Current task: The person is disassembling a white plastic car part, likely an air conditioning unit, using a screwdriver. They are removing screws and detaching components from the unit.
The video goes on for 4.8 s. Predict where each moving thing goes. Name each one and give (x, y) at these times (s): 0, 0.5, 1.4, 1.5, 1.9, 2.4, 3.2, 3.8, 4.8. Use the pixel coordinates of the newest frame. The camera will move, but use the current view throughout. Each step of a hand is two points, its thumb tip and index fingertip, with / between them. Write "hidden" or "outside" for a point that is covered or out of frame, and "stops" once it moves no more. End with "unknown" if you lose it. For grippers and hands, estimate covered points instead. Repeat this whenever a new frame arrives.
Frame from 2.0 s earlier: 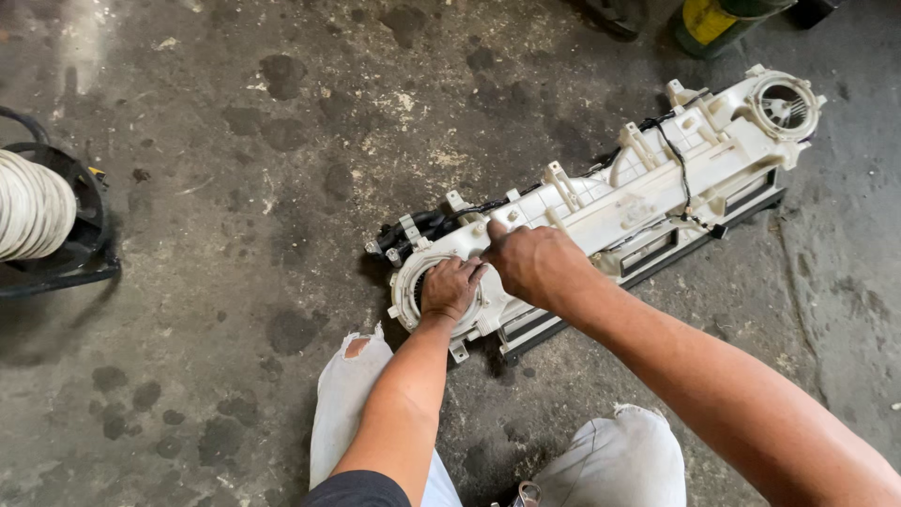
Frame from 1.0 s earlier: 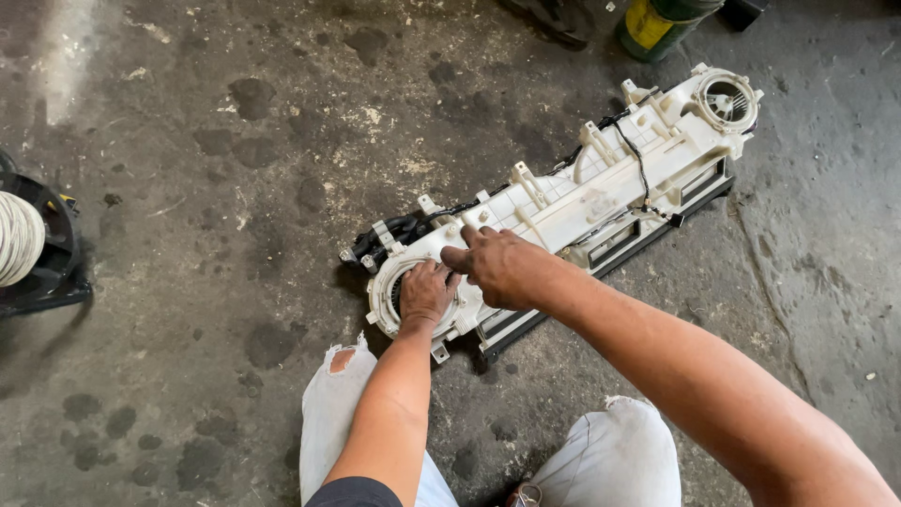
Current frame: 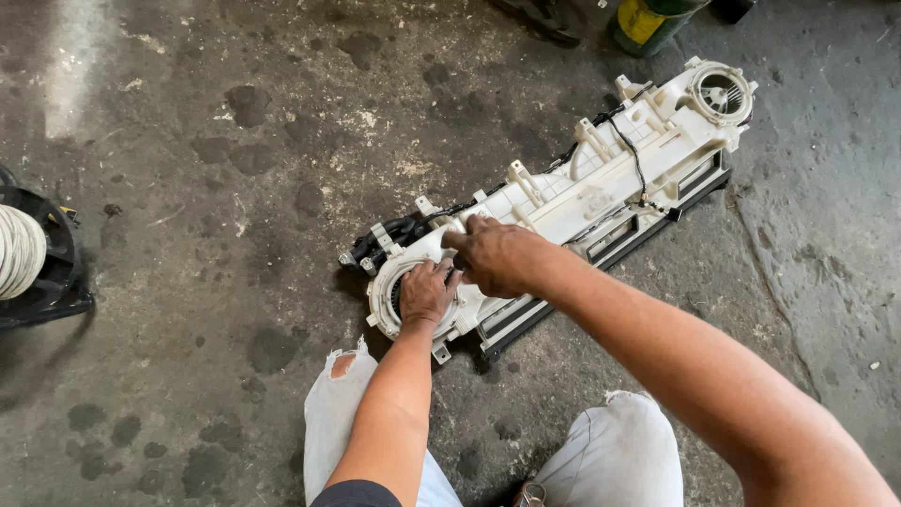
screwdriver with black and blue handle: (459, 259) (461, 254) (458, 252) (457, 251) (456, 251) (460, 252) (459, 249) (512, 252) (560, 313)
left hand: (461, 272)/(447, 257) (459, 271)/(448, 258) (444, 258)/(442, 252) (426, 251)/(436, 249) (421, 238)/(433, 231) (429, 226)/(434, 232) (426, 226)/(431, 233) (430, 218)/(435, 233) (402, 227)/(374, 207)
right hand: (467, 276)/(457, 251) (464, 253)/(449, 227) (466, 244)/(461, 219) (474, 250)/(425, 215) (454, 241)/(481, 225) (465, 261)/(476, 216) (479, 251)/(460, 227) (534, 240)/(523, 224) (612, 334)/(623, 314)

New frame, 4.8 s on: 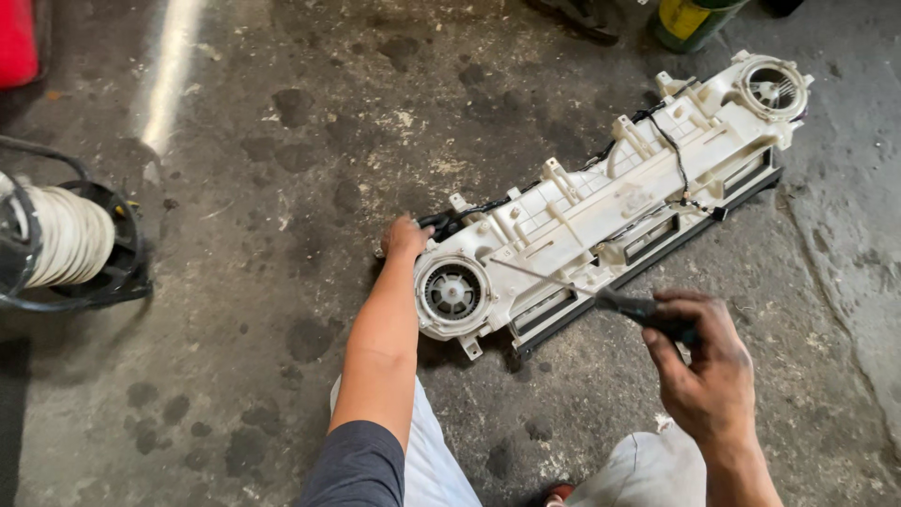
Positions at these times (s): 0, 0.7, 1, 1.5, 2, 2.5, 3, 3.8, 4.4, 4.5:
white plastic air conditioning unit: (598, 211) (598, 211) (598, 211) (598, 211) (578, 217) (571, 207) (544, 248) (559, 262) stops
screwdriver with black and blue handle: (600, 297) (647, 308) (656, 297) (780, 328) (852, 359) (852, 359) (750, 357) (630, 354) (583, 371) (580, 370)
small silver metal bracket: hidden hidden (406, 226) (474, 246) hidden hidden hidden hidden (526, 373) (528, 375)
left hand: (435, 227)/(408, 207) (433, 234)/(417, 226) (387, 198)/(398, 213) (487, 215)/(490, 228) (519, 318)/(515, 314) (512, 322)/(502, 321) (423, 311)/(414, 319) (502, 305)/(503, 311) (532, 321)/(534, 330) (534, 322)/(535, 334)
right hand: (650, 333)/(661, 313) (691, 344)/(705, 329) (702, 333)/(726, 322) (830, 322)/(850, 320) (648, 277)/(638, 248) (610, 256)/(610, 217) (547, 325)/(556, 288) (573, 327)/(577, 309) (585, 407)/(586, 380) (587, 411)/(588, 382)

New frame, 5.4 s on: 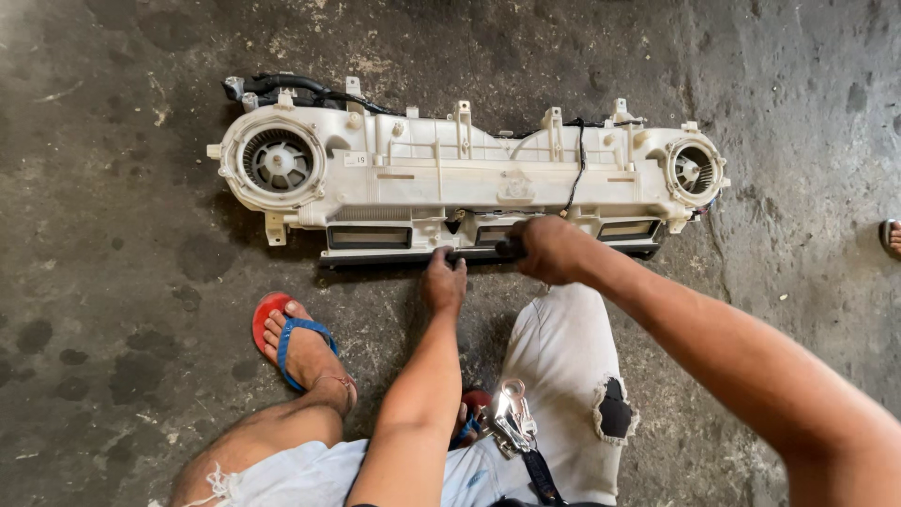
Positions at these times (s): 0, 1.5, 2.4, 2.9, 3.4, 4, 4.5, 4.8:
screwdriver with black and blue handle: (503, 248) (488, 245) (498, 247) (495, 243) (493, 244) (493, 234) (495, 236) (503, 229)
left hand: (466, 257)/(453, 247) (460, 250)/(455, 241) (454, 252)/(447, 241) (453, 252)/(447, 240) (448, 249)/(444, 241) (444, 255)/(448, 244) (452, 253)/(449, 244) (455, 254)/(449, 245)
right hand: (507, 272)/(516, 259) (484, 260)/(469, 246) (492, 268)/(460, 252) (493, 263)/(477, 239) (474, 263)/(475, 226) (479, 260)/(447, 235) (481, 259)/(472, 218) (487, 254)/(454, 235)

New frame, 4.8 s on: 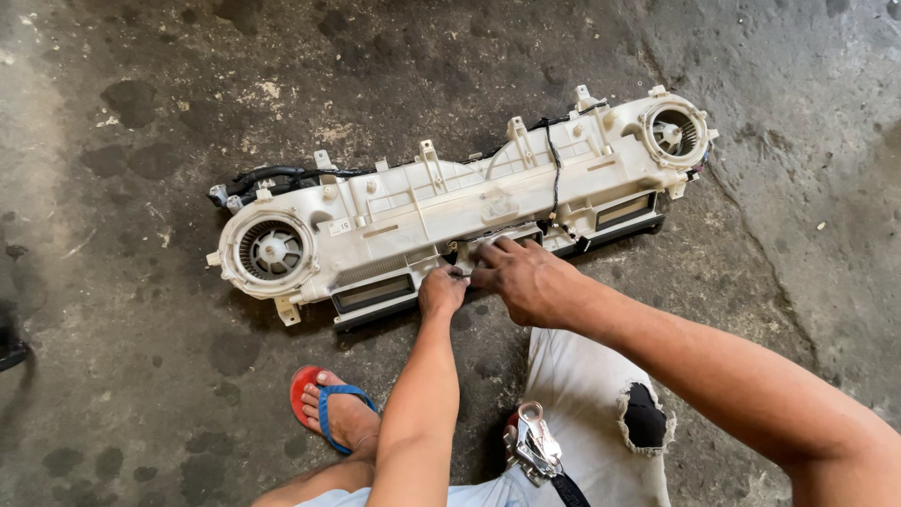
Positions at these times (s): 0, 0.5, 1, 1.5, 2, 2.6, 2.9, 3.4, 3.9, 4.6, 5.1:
screwdriver with black and blue handle: (474, 275) (480, 271) (490, 246) (483, 254) (482, 256) (456, 254) (457, 250) (459, 248) (469, 235) stops
small silver metal bracket: hidden hidden hidden hidden hidden hidden hidden hidden (439, 306) (440, 300) (454, 293)
left hand: (469, 279)/(461, 272) (471, 277)/(459, 274) (465, 264)/(460, 266) (458, 264)/(463, 262) (460, 267)/(456, 253) (455, 261)/(461, 260) (455, 262)/(461, 259) (454, 261)/(460, 258) (440, 267)/(449, 266) (441, 265)/(448, 253) (458, 264)/(457, 246)
right hand: (491, 279)/(454, 270) (508, 278)/(468, 259) (508, 258)/(510, 238) (495, 264)/(492, 242) (494, 265)/(491, 246) (470, 258)/(454, 245) (457, 229)/(479, 216) (461, 248)/(469, 230) (473, 242)/(476, 203) (477, 238)/(484, 198) (476, 236)/(487, 221)

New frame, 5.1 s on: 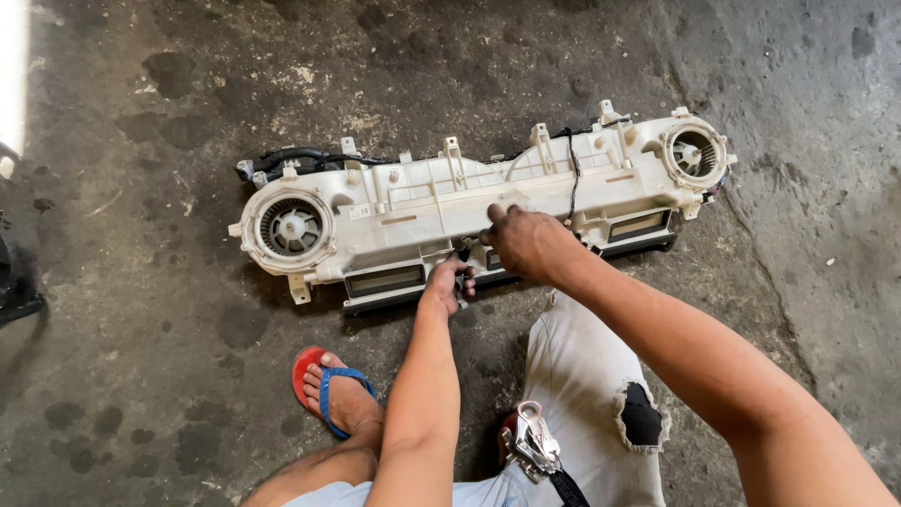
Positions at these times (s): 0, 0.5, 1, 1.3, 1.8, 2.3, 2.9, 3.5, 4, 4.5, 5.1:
screwdriver with black and blue handle: (484, 238) (482, 240) (483, 240) (482, 240) (487, 240) (480, 243) (481, 242) (494, 242) (519, 263) (548, 303) (600, 249)
small silver metal bracket: (460, 292) (478, 294) (478, 294) (477, 294) (478, 296) (478, 298) (478, 296) (485, 293) (487, 292) (482, 296) (427, 290)
left hand: (467, 263)/(468, 247) (479, 263)/(468, 241) (477, 262)/(465, 242) (477, 265)/(465, 242) (478, 265)/(468, 242) (479, 268)/(469, 245) (476, 265)/(458, 244) (478, 262)/(457, 246) (472, 244)/(474, 254) (488, 253)/(493, 267) (422, 243)/(429, 255)
right hand: (490, 235)/(502, 222) (487, 253)/(478, 219) (504, 252)/(482, 226) (504, 246)/(480, 237) (493, 248)/(498, 220) (491, 279)/(478, 240) (501, 268)/(492, 229) (520, 267)/(503, 254) (562, 291)/(530, 287) (594, 338)/(572, 337) (640, 290)/(651, 282)

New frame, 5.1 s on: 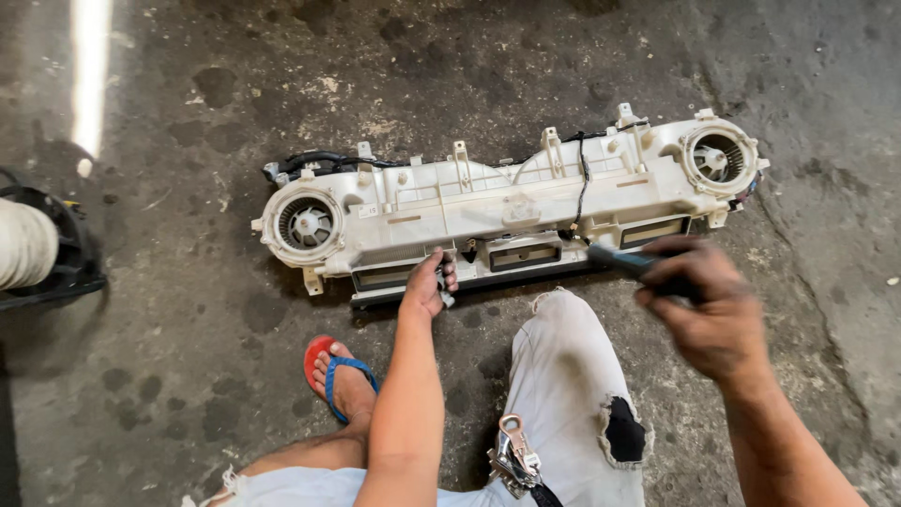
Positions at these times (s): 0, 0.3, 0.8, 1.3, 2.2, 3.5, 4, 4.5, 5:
screwdriver with black and blue handle: (602, 253) (626, 246) (556, 263) (511, 305) (490, 320) (465, 318) (464, 303) (478, 318) (519, 293)
small silver metal bracket: (445, 290) (401, 298) (405, 242) (416, 210) hidden hidden hidden hidden hidden
small brass screw: (472, 244) hidden hidden hidden hidden hidden hidden (476, 210) (456, 176)
left hand: (441, 244)/(448, 256) (417, 249)/(424, 262) (447, 246)/(451, 244) (454, 232)/(452, 233) (454, 236)/(455, 232) (448, 226)/(450, 228) (444, 217)/(446, 209) (460, 208)/(455, 206) (471, 179)/(467, 181)
right hand: (642, 296)/(654, 288) (617, 301)/(631, 254) (555, 281)/(572, 274) (516, 315)/(522, 306) (491, 331)/(497, 321) (466, 329)/(477, 327) (463, 313)/(471, 310) (479, 332)/(484, 327) (521, 314)/(529, 294)

